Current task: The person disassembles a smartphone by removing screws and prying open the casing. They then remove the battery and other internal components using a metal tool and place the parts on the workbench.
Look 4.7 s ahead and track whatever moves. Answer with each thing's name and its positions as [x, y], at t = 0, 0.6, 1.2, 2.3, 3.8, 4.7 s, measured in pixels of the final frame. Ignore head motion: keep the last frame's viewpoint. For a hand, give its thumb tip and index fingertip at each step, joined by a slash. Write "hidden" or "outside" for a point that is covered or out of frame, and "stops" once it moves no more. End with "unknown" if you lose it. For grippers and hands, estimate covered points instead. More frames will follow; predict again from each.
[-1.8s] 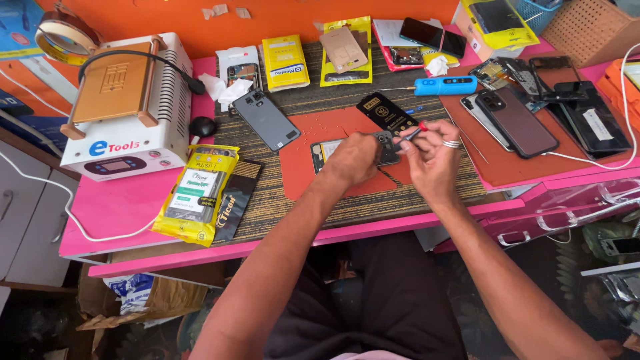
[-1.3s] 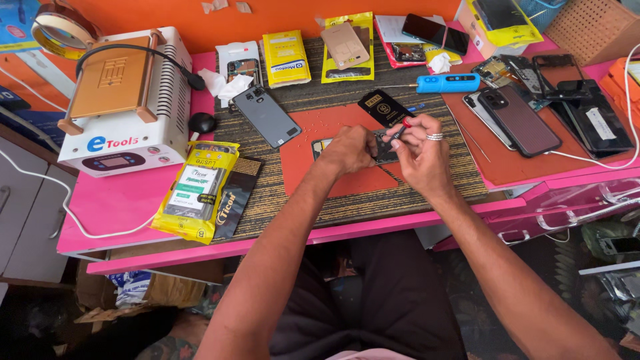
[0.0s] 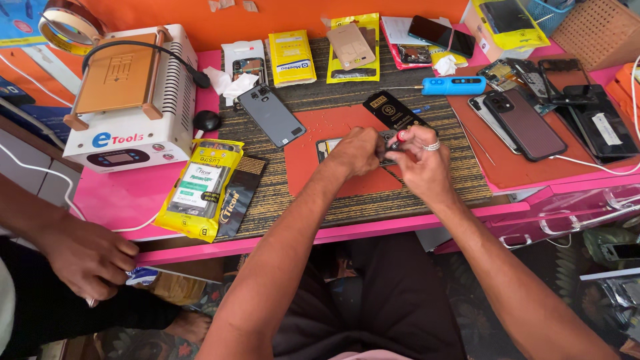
smartphone with exposed battery: [358, 149] [358, 150] [361, 151] [337, 134] [382, 116] [385, 121]
red-capped precision screwdriver: [394, 141] [400, 143] [448, 139] [440, 141] stops
left hand: [373, 158]/[379, 154] [371, 160]/[381, 156] [372, 169]/[383, 155] [293, 105]/[326, 86] [365, 103]/[365, 91] [370, 99]/[372, 89]
right hand: [389, 152]/[404, 132] [398, 150]/[415, 131] [441, 138]/[452, 116] [361, 176]/[343, 122] [410, 133]/[374, 124] [407, 137]/[374, 135]

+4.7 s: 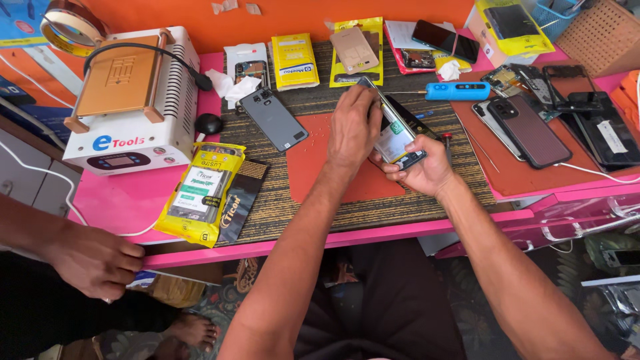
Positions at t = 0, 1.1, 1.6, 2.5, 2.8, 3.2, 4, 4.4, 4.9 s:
smartphone with exposed battery: [389, 127] [352, 150] [352, 153] [353, 154] [353, 154] [352, 155] [351, 154] [348, 154] [344, 163]
red-capped precision screwdriver: [448, 148] [454, 149] [390, 110] [384, 113] [376, 119] [375, 109] [400, 111] [419, 124] [458, 143]
left hand: [374, 104]/[376, 95] [353, 136]/[359, 121] [354, 140]/[358, 125] [354, 141]/[359, 127] [354, 141]/[359, 128] [354, 142]/[357, 128] [341, 132]/[358, 124] [344, 137]/[353, 130] [344, 143]/[352, 126]
right hand: [411, 145]/[377, 142] [448, 161]/[461, 138] [385, 109]/[401, 97] [378, 117]/[390, 109] [381, 118]/[383, 110] [364, 120]/[382, 96] [399, 111]/[415, 79] [414, 134]/[414, 120] [364, 128]/[361, 122]

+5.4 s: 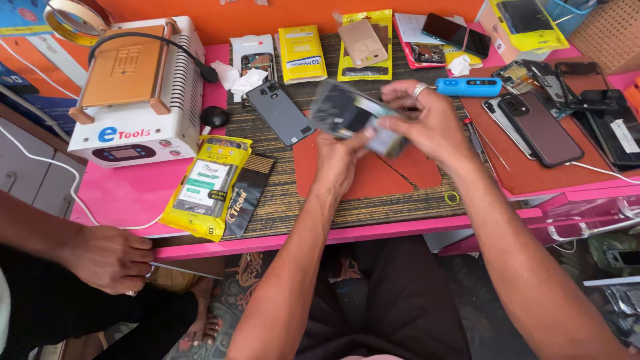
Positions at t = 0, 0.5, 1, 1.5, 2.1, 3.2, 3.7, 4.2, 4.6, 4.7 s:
smartphone with exposed battery: [358, 119] [354, 112] [359, 126] [359, 131] [360, 133] [362, 149] [372, 135] [371, 139] [375, 136] [377, 132]
left hand: [370, 134]/[361, 117] [282, 112]/[352, 114] [291, 116]/[353, 116] [296, 115]/[357, 123] [298, 117]/[359, 126] [353, 173]/[384, 137] [348, 156]/[386, 117] [348, 160]/[380, 123] [352, 147]/[377, 124] [356, 141]/[378, 123]
right hand: [384, 124]/[386, 94] [407, 111]/[408, 105] [413, 106]/[407, 98] [410, 103]/[403, 95] [409, 104]/[402, 95] [392, 127]/[409, 119] [398, 124]/[418, 133] [396, 127]/[418, 138] [389, 135]/[408, 135] [391, 130]/[411, 131]

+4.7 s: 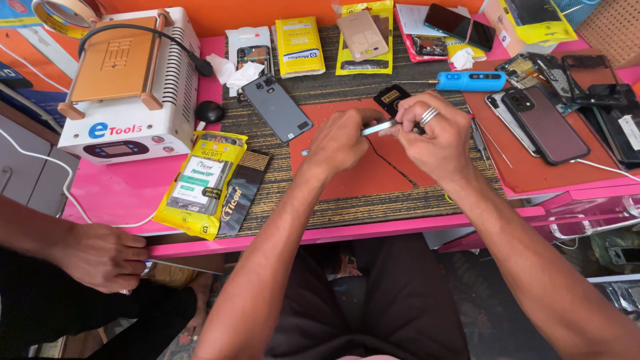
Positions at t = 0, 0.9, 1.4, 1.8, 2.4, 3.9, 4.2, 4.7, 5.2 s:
smartphone with exposed battery: [378, 127] [325, 113] [323, 136] [328, 154] [343, 140] [379, 124] [365, 132] [365, 135] [354, 117]
left hand: [356, 137]/[379, 118] [347, 103]/[326, 110] [345, 133]/[320, 129] [362, 132]/[347, 127] [365, 108]/[350, 140] [388, 152]/[398, 86] [384, 162]/[401, 101] [367, 156]/[401, 110] [366, 99]/[315, 100]
right hand: [392, 125]/[412, 126] [352, 182]/[350, 176] [344, 182]/[362, 179] [305, 65]/[300, 26] [382, 114]/[392, 106] [417, 112]/[410, 93] [414, 113]/[407, 106] [412, 132]/[405, 124] [386, 139]/[386, 127]

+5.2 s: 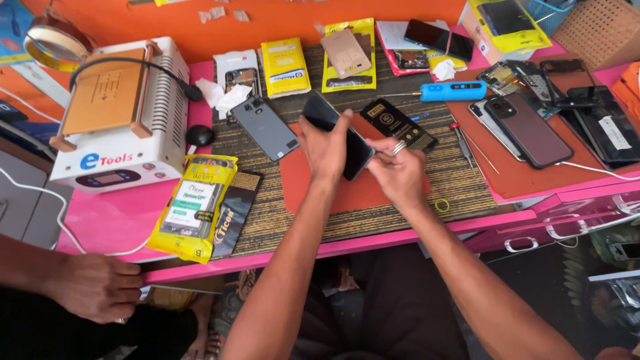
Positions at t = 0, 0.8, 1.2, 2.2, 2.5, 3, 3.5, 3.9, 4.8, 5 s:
smartphone with exposed battery: [338, 135] [356, 138] [368, 153] [356, 156] [354, 159] [357, 149] [352, 133] [352, 156] [352, 166] [352, 165]
left hand: [348, 117]/[299, 120] [355, 125]/[329, 99] [384, 161]/[344, 108] [360, 179]/[373, 122] [357, 178]/[377, 131] [362, 166]/[373, 111] [318, 121]/[323, 94] [321, 140]/[314, 136] [318, 146]/[316, 149] [328, 147]/[312, 158]
right hand: [370, 155]/[369, 144] [375, 127]/[382, 102] [394, 115]/[390, 109] [392, 128]/[386, 126] [391, 129]/[391, 130] [394, 114]/[382, 120] [366, 173]/[367, 131] [379, 186]/[367, 140] [383, 186]/[365, 148] [386, 189]/[367, 148]

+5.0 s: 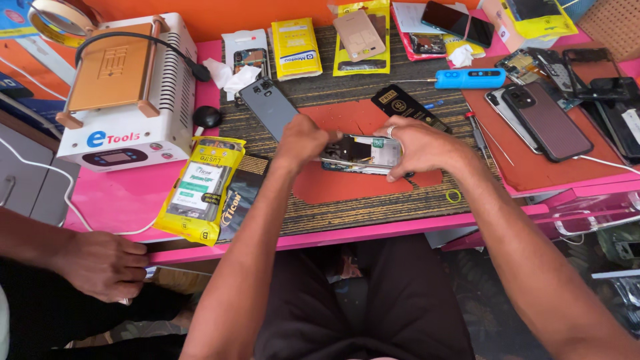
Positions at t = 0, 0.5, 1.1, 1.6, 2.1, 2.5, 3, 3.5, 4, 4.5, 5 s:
phone midframe housing: [360, 151] [359, 152] [364, 156] [365, 199] [366, 199] [366, 200] [372, 202] stops
left hand: [336, 135]/[320, 146] [336, 140]/[324, 143] [332, 153]/[324, 138] [315, 191]/[315, 182] [319, 192]/[316, 181] [321, 190]/[319, 182] [315, 196]/[322, 191] [314, 201]/[322, 195] stops
right hand: [394, 180]/[376, 137] [392, 185]/[374, 136] [389, 145]/[384, 123] [351, 163]/[350, 159] [350, 164]/[352, 163] [358, 149]/[357, 142] [373, 169]/[363, 165] [369, 182]/[370, 179] [375, 188]/[378, 184] stops

